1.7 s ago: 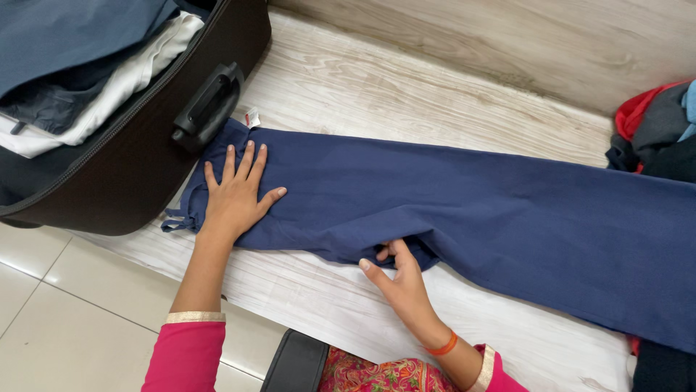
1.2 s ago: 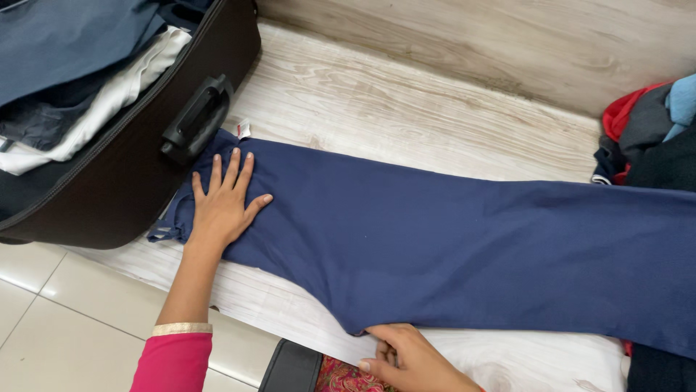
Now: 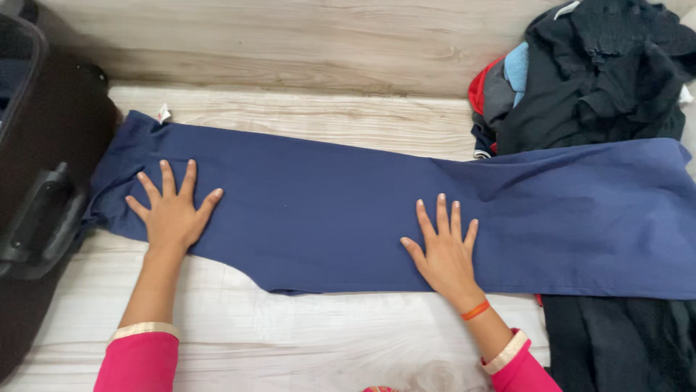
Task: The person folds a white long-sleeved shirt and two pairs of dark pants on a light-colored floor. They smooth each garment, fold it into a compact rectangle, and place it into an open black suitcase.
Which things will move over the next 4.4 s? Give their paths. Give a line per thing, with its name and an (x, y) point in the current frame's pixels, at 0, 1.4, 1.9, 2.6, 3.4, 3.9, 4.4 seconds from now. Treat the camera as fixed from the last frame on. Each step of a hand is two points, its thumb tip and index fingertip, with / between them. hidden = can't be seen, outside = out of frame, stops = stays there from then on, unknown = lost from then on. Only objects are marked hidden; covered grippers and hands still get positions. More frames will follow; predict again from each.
navy blue drawstring pants: (375, 218) (403, 224) (404, 224) (320, 214) (309, 218) (313, 219) (435, 253)
left hand: (220, 192)/(190, 164) (293, 206)/(268, 168) (289, 204)/(272, 176) (358, 206)/(355, 182) (306, 235)/(273, 179) (364, 276)/(356, 228) (304, 229)/(279, 191)
right hand: (403, 241)/(419, 203) (672, 282)/(653, 246) outside (345, 272)/(346, 231) (422, 238)/(441, 209) (468, 262)/(473, 211) (628, 287)/(639, 221)

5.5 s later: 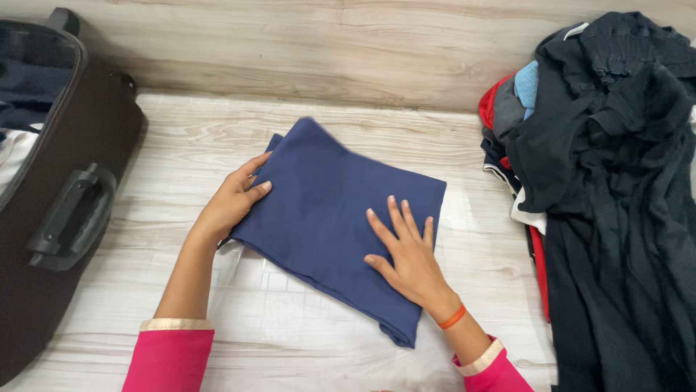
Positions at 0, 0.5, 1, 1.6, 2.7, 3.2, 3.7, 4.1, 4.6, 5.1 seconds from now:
navy blue drawstring pants: (343, 223) (340, 223) (341, 231) (348, 233) (401, 259) (380, 265) (373, 266) (376, 264) (386, 262) (403, 249)
left hand: (275, 188)/(277, 156) (318, 227)/(311, 187) (334, 214)/(301, 184) (324, 201)/(291, 163) (254, 246)/(258, 229) (306, 197)/(301, 181) (344, 254)/(327, 208) (335, 256)/(315, 206) (307, 293)/(260, 245) (313, 289)/(295, 261)
right hand: (365, 258)/(371, 213) (352, 274)/(359, 221) (349, 240)/(345, 204) (395, 196)/(416, 161) (528, 264)/(520, 252) (465, 190)/(465, 171) (400, 212)/(411, 174) (418, 205)/(436, 167) (461, 279)/(469, 246) (477, 257)/(473, 220)

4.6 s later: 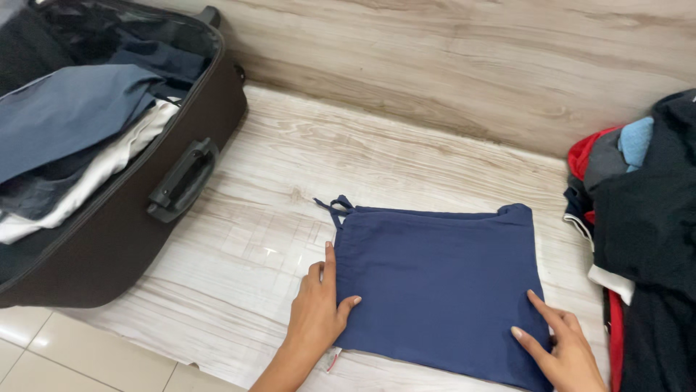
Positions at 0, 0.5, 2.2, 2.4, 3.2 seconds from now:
navy blue drawstring pants: (437, 292) (457, 283) (143, 81) hidden hidden
black elastic-waist pants: (658, 245) (658, 245) (658, 245) (658, 245) outside
left hand: (360, 301)/(326, 245) (366, 299)/(354, 268) unknown
right hand: (515, 330)/(529, 299) (538, 312)/(539, 272) (557, 207)/(560, 185) (694, 227)/outside (518, 288)/(515, 258)

